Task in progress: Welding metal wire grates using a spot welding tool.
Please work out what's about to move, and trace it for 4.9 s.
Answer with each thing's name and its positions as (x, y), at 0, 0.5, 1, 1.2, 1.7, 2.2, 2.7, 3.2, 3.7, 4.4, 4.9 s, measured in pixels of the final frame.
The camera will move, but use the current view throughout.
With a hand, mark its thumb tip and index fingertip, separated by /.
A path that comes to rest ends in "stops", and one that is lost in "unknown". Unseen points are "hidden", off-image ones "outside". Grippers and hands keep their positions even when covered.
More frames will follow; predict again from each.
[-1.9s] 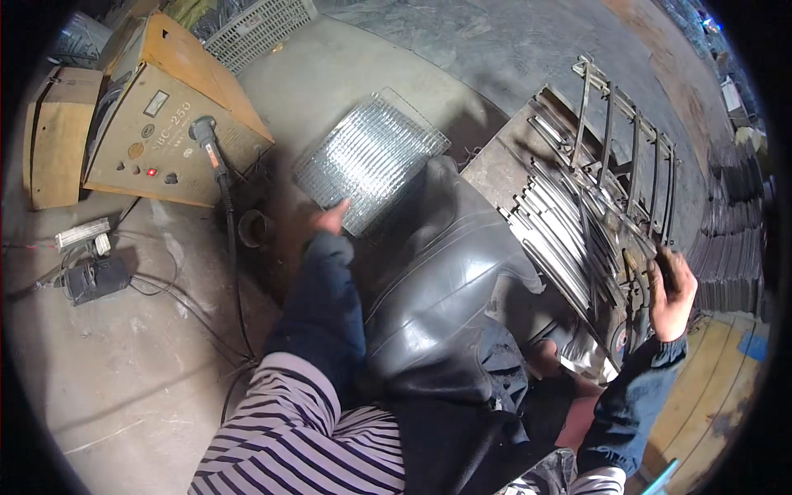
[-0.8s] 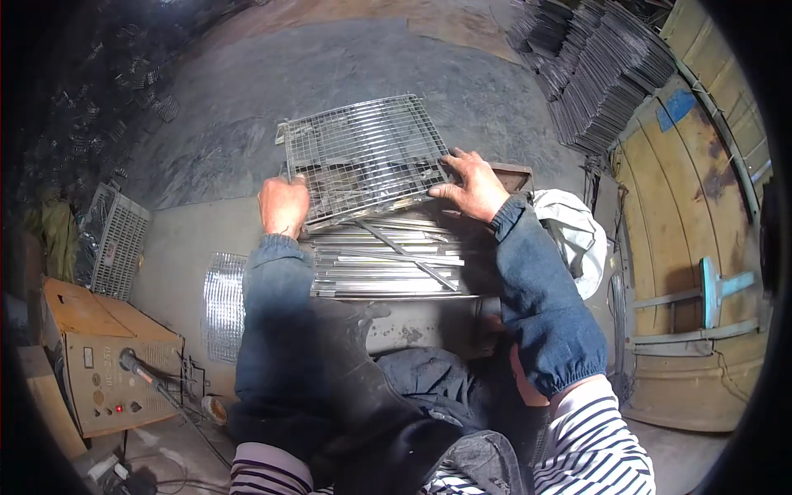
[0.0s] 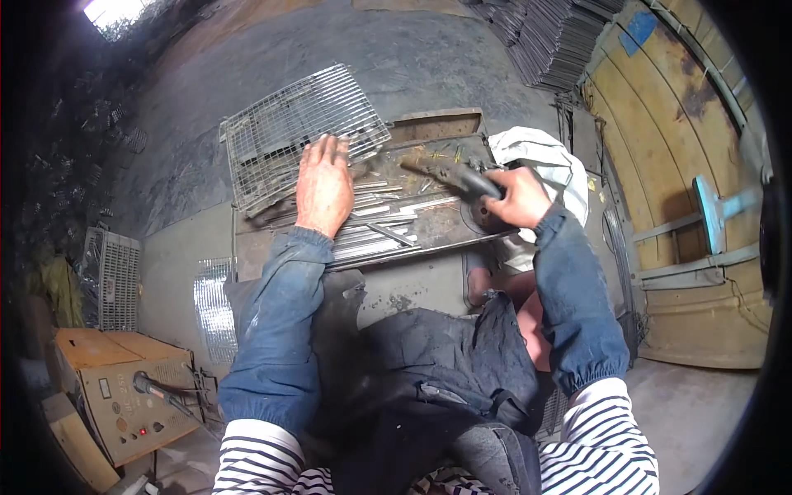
welding torch: (460, 177) (453, 186) (443, 186) (445, 187) (444, 189) (427, 183) (427, 186) (433, 181) (429, 184) (404, 197) (402, 200)
left hand: (349, 169)/(342, 137) (335, 172)/(336, 136) (334, 173)/(334, 135) (337, 171)/(334, 137) (342, 166)/(339, 133) (336, 167)/(335, 139) (334, 171)/(338, 141) (326, 174)/(319, 143) (322, 175)/(318, 147) (327, 174)/(318, 149) (330, 184)/(321, 168)
right hand: (493, 200)/(489, 178) (468, 223)/(472, 192) (456, 214)/(460, 189) (455, 213)/(458, 191) (456, 218)/(459, 189) (437, 210)/(444, 182) (434, 211)/(437, 185) (441, 207)/(446, 181) (435, 209)/(442, 184) (420, 226)/(421, 195) (414, 228)/(414, 199)

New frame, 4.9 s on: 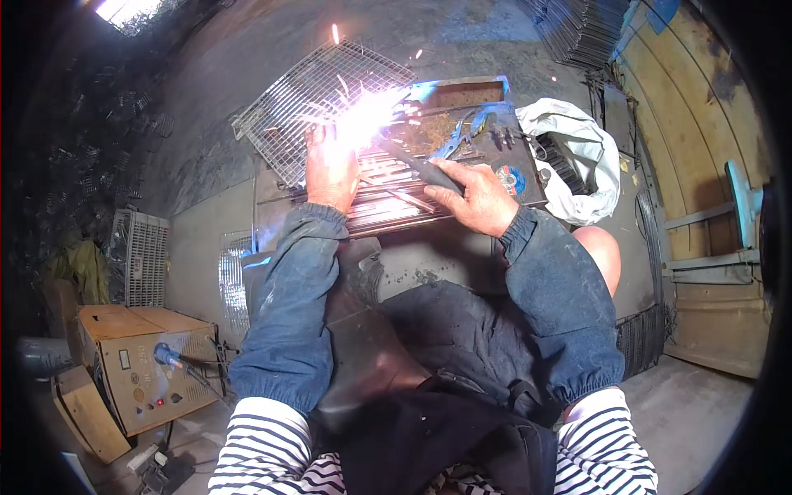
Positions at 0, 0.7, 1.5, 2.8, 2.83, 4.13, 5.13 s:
wire mesh grate: (325, 109) (317, 103) (327, 101) (323, 100) (323, 100) (321, 100) (346, 86)
welding torch: (421, 167) (411, 176) (400, 190) (395, 191) (396, 191) (397, 184) (465, 138)
metal welding jig frame: (328, 119) (321, 113) (329, 110) (325, 110) (325, 110) (323, 110) (347, 97)
left hand: (348, 153)/(338, 137) (306, 178)/(299, 149) (312, 183)/(307, 150) (316, 185)/(308, 167) (316, 184)/(307, 168) (316, 177)/(305, 148) (381, 126)/(383, 94)
right hand: (431, 193)/(431, 165) (430, 205)/(431, 172) (408, 216)/(410, 182) (407, 215)/(408, 186) (408, 215)/(408, 186) (418, 210)/(419, 178) (475, 164)/(484, 143)

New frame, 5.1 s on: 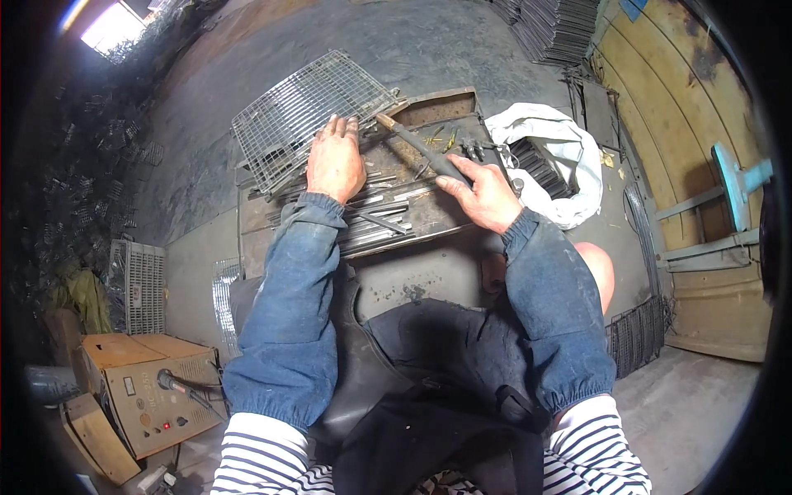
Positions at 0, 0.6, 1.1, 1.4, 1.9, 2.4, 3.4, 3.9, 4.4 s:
wire mesh grate: (313, 115) (312, 120) (308, 112) (310, 113) (313, 113) (311, 113) (307, 113) (306, 113) (292, 124)
welding torch: (432, 157) (427, 159) (409, 164) (403, 164) (403, 165) (406, 170) (381, 191) (383, 186) (432, 161)
metal welding jig frame: (316, 126) (314, 131) (311, 122) (313, 122) (316, 123) (314, 123) (310, 123) (310, 122) (295, 134)
left hand: (350, 152)/(351, 120) (360, 153)/(363, 128) (315, 166)/(314, 138) unknown
right hand: (442, 183)/(452, 160) (433, 183)/(439, 164) (423, 192)/(428, 164) (411, 185)/(415, 161) (411, 187)/(414, 170) (416, 196)/(420, 168) (391, 214)/(392, 188) (395, 210)/(400, 181) (445, 192)/(453, 165)

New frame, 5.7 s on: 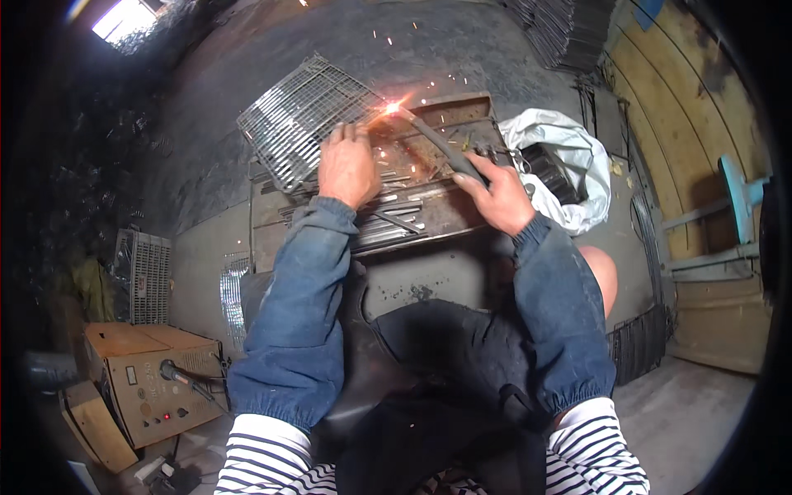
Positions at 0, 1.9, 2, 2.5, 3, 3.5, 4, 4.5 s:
wire mesh grate: (307, 119) (505, 204) (526, 194) (648, 245) (650, 322) (644, 332) hidden hidden
welding torch: (450, 153) hidden hidden (465, 168) stops
left hand: (369, 157)/(361, 129) (404, 264)/(423, 263) (423, 273)/(445, 276) (588, 278)/(607, 279) (501, 222)/(498, 215) (281, 150)/(290, 142) (260, 169)/(234, 172) (263, 173)/(255, 183)
right hand: (459, 177)/(465, 157) (529, 153)/(546, 128) (536, 145)/(569, 120) (619, 252)/(663, 214) (638, 322)/(659, 304) (661, 325)/(677, 307) (408, 225)/(396, 206) (412, 184)/(395, 177)

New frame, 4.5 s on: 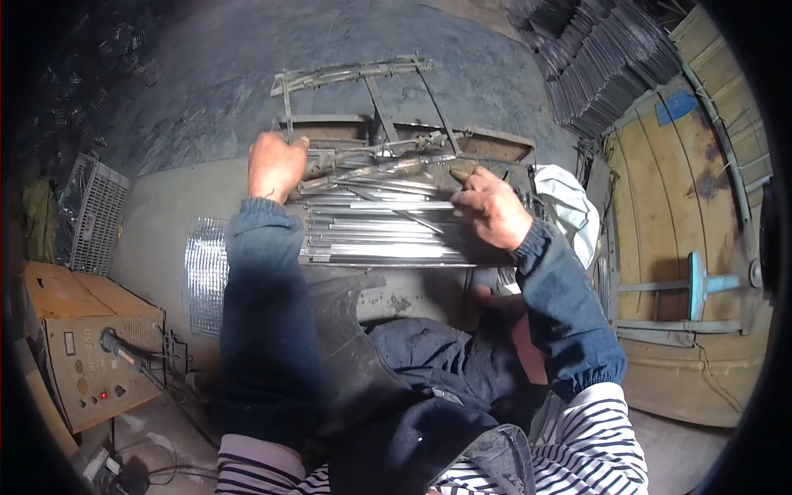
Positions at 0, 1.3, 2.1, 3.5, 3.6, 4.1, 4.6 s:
thin metal strip: (427, 162) (415, 103) stops
thin metal strip: hidden (402, 208) (406, 105) stops
right hand: (468, 209)/(456, 198) (441, 237)/(434, 221) (413, 115)/(409, 108) (427, 242)/(423, 224) (427, 241)/(419, 220) (430, 235)/(420, 221) (446, 231)/(423, 217)

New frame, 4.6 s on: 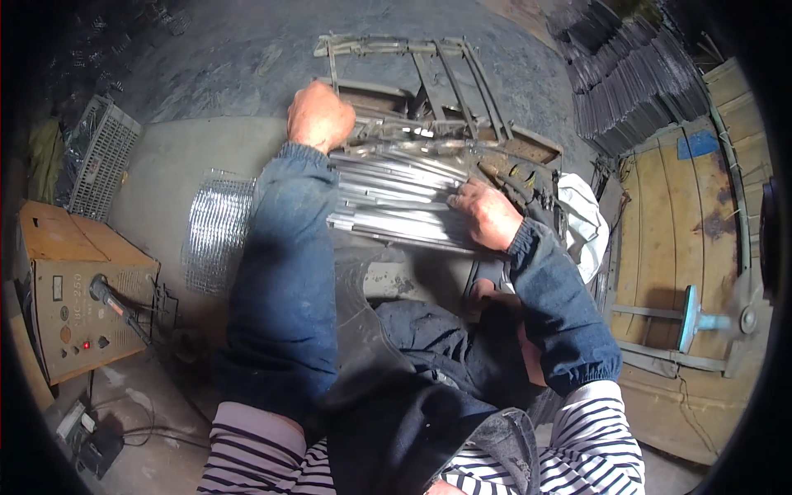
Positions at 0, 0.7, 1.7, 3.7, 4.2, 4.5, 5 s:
thin metal strip: (406, 186) (416, 90) (418, 88) (417, 91) (420, 91) (419, 88) (417, 84)
thin metal strip: hidden hidden (403, 192) (367, 87) stops
left hand: (335, 107)/(327, 103) (335, 111)/(329, 110) (342, 106)/(328, 106) (343, 105)/(328, 110) (343, 108)/(329, 111) (357, 88)/(334, 95) (235, 307)/(241, 315)
right hand: (470, 218)/(449, 201) (412, 91)/(409, 79) (460, 227)/(447, 208) (409, 88)/(407, 70) (412, 92)/(409, 70) (417, 76)/(423, 54) (543, 194)/(544, 174)

